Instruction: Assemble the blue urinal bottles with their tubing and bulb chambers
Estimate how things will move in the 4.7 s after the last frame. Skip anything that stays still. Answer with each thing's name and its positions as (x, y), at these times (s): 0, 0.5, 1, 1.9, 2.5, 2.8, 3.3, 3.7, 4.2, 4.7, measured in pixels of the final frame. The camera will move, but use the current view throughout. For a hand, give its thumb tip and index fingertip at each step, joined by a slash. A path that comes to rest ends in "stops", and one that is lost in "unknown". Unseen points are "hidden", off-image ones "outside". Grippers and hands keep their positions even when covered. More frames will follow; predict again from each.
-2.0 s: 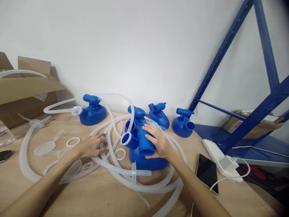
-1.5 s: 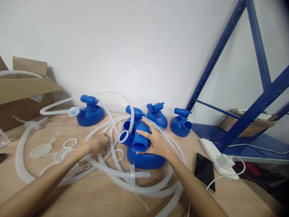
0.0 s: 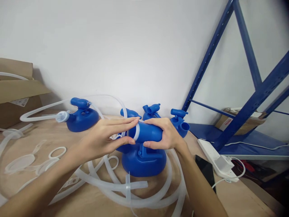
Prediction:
blue urinal bottle: (144, 154) (143, 155) (146, 158) (148, 152) (146, 156) (146, 155) (147, 158) (146, 158) (146, 161) (147, 163)
white plastic ring: (136, 132) (134, 137) (145, 148) (150, 155) stops
translucent corrugated tube with cap: (113, 187) (113, 187) (113, 187) (141, 175) (108, 140) (118, 139) (120, 139) (121, 139) (122, 139) (122, 141)
left hand: (134, 141)/(144, 122) (134, 146)/(142, 123) (145, 153)/(148, 140) (132, 177)/(138, 173) (117, 138)/(119, 133) (125, 138)/(127, 134) (129, 147)/(124, 132) (129, 144)/(123, 133) (130, 141)/(122, 135) (130, 145)/(130, 134)
right hand: (141, 144)/(140, 125) (143, 150)/(137, 119) (150, 156)/(153, 147) (155, 149)/(150, 140) (152, 151)/(148, 145) (152, 145)/(148, 140) (154, 148)/(153, 147) (154, 148)/(154, 149) (154, 151)/(152, 149) (153, 151)/(152, 151)

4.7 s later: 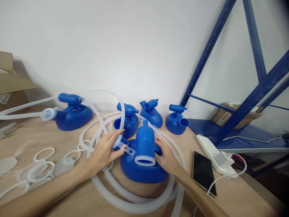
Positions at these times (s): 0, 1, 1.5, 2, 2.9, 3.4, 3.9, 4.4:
blue urinal bottle: (144, 161) (145, 160) (145, 160) (144, 159) (152, 145) (146, 155) (146, 151) (147, 151)
white plastic ring: (145, 161) (145, 161) (145, 161) (145, 161) (172, 147) (158, 170) (145, 145) (146, 145)
translucent corrugated tube with cap: (116, 140) (67, 147) (73, 148) (72, 149) (86, 119) (74, 129) (71, 129) (75, 131)
left hand: (125, 144)/(125, 131) (133, 148)/(136, 137) (131, 141)/(129, 143) (130, 143)/(128, 144) (79, 117)/(82, 120) (74, 107)/(73, 112) (69, 109)/(69, 110) (128, 154)/(134, 134)
right hand: (151, 149)/(149, 149) (152, 149)/(150, 147) (153, 149)/(150, 148) (153, 149)/(150, 148) (168, 140)/(160, 132) (156, 150)/(153, 144) (164, 137)/(161, 133) (172, 130)/(172, 132)

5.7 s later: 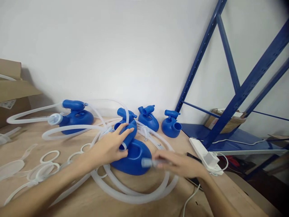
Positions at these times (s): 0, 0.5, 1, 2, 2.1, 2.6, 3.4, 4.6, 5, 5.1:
blue urinal bottle: (131, 153) (133, 157) (132, 160) (133, 162) (133, 162) (132, 162) (133, 164) (141, 166) stops
white plastic ring: (123, 145) (115, 146) (110, 147) hidden hidden hidden hidden (120, 146) (122, 143) (122, 143)
translucent corrugated tube with cap: (72, 128) (76, 121) (78, 122) (79, 123) (79, 123) (80, 122) (78, 122) (89, 120) stops
translucent lid with strap: hidden hidden hidden hidden hidden hidden hidden (72, 160) (85, 151) (88, 148)
left hand: (124, 149)/(133, 129) (114, 152)/(131, 127) (113, 153)/(130, 129) (116, 152)/(130, 130) (116, 153)/(131, 130) (116, 154)/(131, 129) (117, 154)/(130, 131) (70, 161)/(77, 155) (92, 154)/(88, 146) (95, 150)/(84, 147)
right hand: (156, 165)/(150, 161) (154, 121)/(158, 129) (143, 122)/(148, 132) (134, 121)/(143, 134) (138, 122)/(142, 134) (142, 135)/(139, 133) (139, 137)/(135, 130) (144, 159)/(133, 130) (139, 152)/(133, 134) (139, 152)/(133, 134)

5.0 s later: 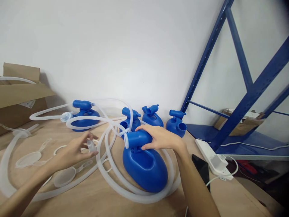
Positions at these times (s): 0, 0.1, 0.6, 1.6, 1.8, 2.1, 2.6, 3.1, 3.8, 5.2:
translucent lid with strap: (92, 146) (94, 142) (115, 140) (133, 147) (131, 148) hidden hidden hidden hidden (126, 142)
left hand: (97, 149)/(94, 141) (100, 145)/(90, 142) (120, 145)/(125, 132) (133, 153)/(142, 146) (139, 154)/(143, 142) (135, 151)/(137, 151) (132, 145)/(135, 148) (132, 145)/(135, 146) (133, 146)/(134, 147) (134, 144)/(133, 130)
right hand: (141, 149)/(135, 131) (141, 149)/(135, 131) (141, 145)/(135, 128) (134, 139)/(133, 130) (134, 140)/(133, 131) (132, 143)/(132, 132) (133, 143)/(132, 129) (134, 151)/(137, 129) (137, 150)/(137, 129) (138, 148)/(148, 130)

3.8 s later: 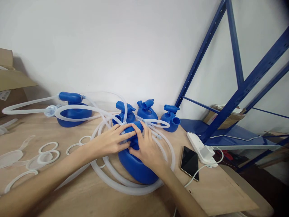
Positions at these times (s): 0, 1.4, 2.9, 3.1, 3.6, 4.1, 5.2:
blue urinal bottle: (137, 157) (137, 157) (166, 112) (157, 108) (148, 109) (152, 104) (147, 106)
translucent corrugated tube with cap: (84, 107) (84, 107) (91, 88) (88, 89) (71, 87) (53, 52) (69, 68)
translucent lid with strap: hidden (121, 138) (151, 116) (141, 114) (130, 113) (144, 103) (136, 95)
left hand: (128, 142)/(129, 143) (129, 139)/(128, 125) (93, 101)/(90, 98) (93, 105)/(87, 107) (64, 87)/(66, 90) unknown
right hand: (132, 145)/(133, 124) (133, 144)/(144, 125) (168, 114)/(169, 108) (158, 109)/(159, 103) (148, 109)/(148, 103) (156, 100)/(156, 93) (150, 100)/(154, 91)

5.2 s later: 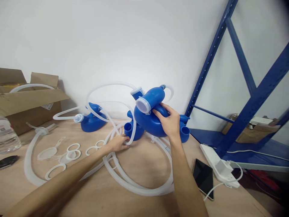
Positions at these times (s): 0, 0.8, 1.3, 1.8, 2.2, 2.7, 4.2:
blue urinal bottle: (153, 115) (146, 116) (132, 118) (110, 117) (92, 110) (90, 119) (98, 123)
translucent corrugated tube with cap: (97, 89) (93, 96) (81, 108) (52, 85) (44, 99) (51, 100) (56, 111)
translucent lid with strap: (143, 105) (134, 115) (114, 128) (89, 96) (69, 104) (79, 110) (84, 117)
blue urinal bottle: (134, 130) (134, 130) (134, 130) (134, 130) (134, 130) (134, 130) (130, 125)
blue urinal bottle with attached tube: (93, 119) (93, 119) (96, 115) (93, 114) (89, 118) (98, 108) (98, 108)
left hand: (129, 146)/(129, 142) (84, 130)/(81, 125) (98, 129)/(96, 125) (87, 124)/(84, 128) (83, 124)/(82, 128) (84, 123)/(70, 116) unknown
right hand: (154, 109)/(158, 102) (148, 112)/(148, 105) (134, 119)/(133, 111) (115, 111)/(125, 96) (95, 107)/(94, 93) (97, 118)/(99, 111) (130, 137)/(131, 137)

